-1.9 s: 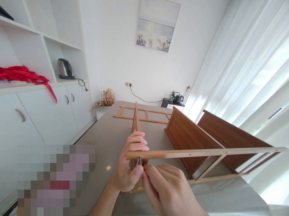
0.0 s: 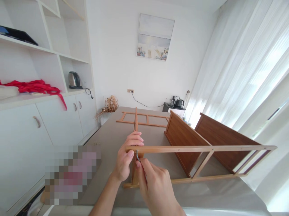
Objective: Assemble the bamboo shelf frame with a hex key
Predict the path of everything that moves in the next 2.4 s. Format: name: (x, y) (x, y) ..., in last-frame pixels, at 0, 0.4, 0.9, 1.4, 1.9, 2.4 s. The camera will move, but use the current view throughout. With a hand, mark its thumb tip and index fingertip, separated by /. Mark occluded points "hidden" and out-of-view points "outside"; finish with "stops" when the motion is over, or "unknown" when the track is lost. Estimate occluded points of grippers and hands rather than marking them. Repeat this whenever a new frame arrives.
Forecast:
left hand: (132, 151)/(142, 148) (135, 151)/(143, 143) (134, 153)/(144, 146) (135, 154)/(143, 148) (138, 155)/(144, 145) (136, 149)/(144, 148)
right hand: (141, 164)/(140, 175) (141, 164)/(139, 174) (141, 164)/(136, 168) (141, 163)/(136, 167) (140, 164)/(137, 171) (141, 165)/(138, 175)

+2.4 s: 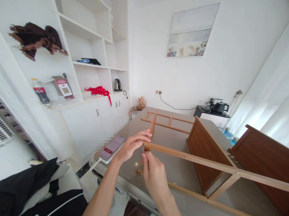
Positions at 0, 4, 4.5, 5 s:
small metal hex key: (144, 151) (171, 184) (164, 181) (156, 174)
left hand: (143, 142)/(150, 144) (134, 131)/(135, 128) (145, 151)/(145, 149) (136, 157)/(139, 157)
right hand: (146, 156)/(143, 163) (169, 185)/(167, 180) (164, 185)/(162, 184) (157, 178)/(154, 175)

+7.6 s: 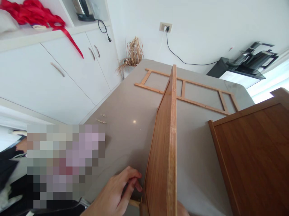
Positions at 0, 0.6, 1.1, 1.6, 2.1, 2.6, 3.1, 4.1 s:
small metal hex key: hidden hidden (158, 212) (163, 214) (163, 209) hidden hidden hidden
silver screw: hidden hidden (124, 209) outside outside hidden hidden (139, 204)
left hand: (135, 184)/(142, 180) (130, 192)/(135, 191) (125, 215)/(124, 211) outside outside outside (134, 205)/(135, 201) (134, 205)/(137, 198)

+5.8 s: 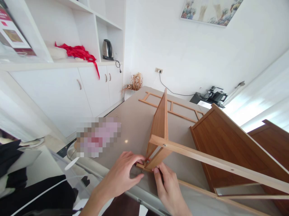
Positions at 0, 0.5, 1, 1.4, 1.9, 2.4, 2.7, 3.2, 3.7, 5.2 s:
small metal hex key: hidden (159, 166) (147, 185) (143, 177) stops
left hand: (138, 174)/(144, 163) (139, 167)/(146, 168) (139, 170)/(147, 167) (140, 167)/(148, 166) (139, 170)/(149, 165) stops
right hand: (155, 170)/(153, 176) (160, 170)/(156, 171) (152, 188)/(148, 188) (150, 184)/(145, 182) (150, 184)/(145, 182) (149, 182)/(145, 181) (149, 182)/(145, 181) (150, 181)/(146, 181) (149, 183)/(144, 181) (151, 186)/(143, 179)

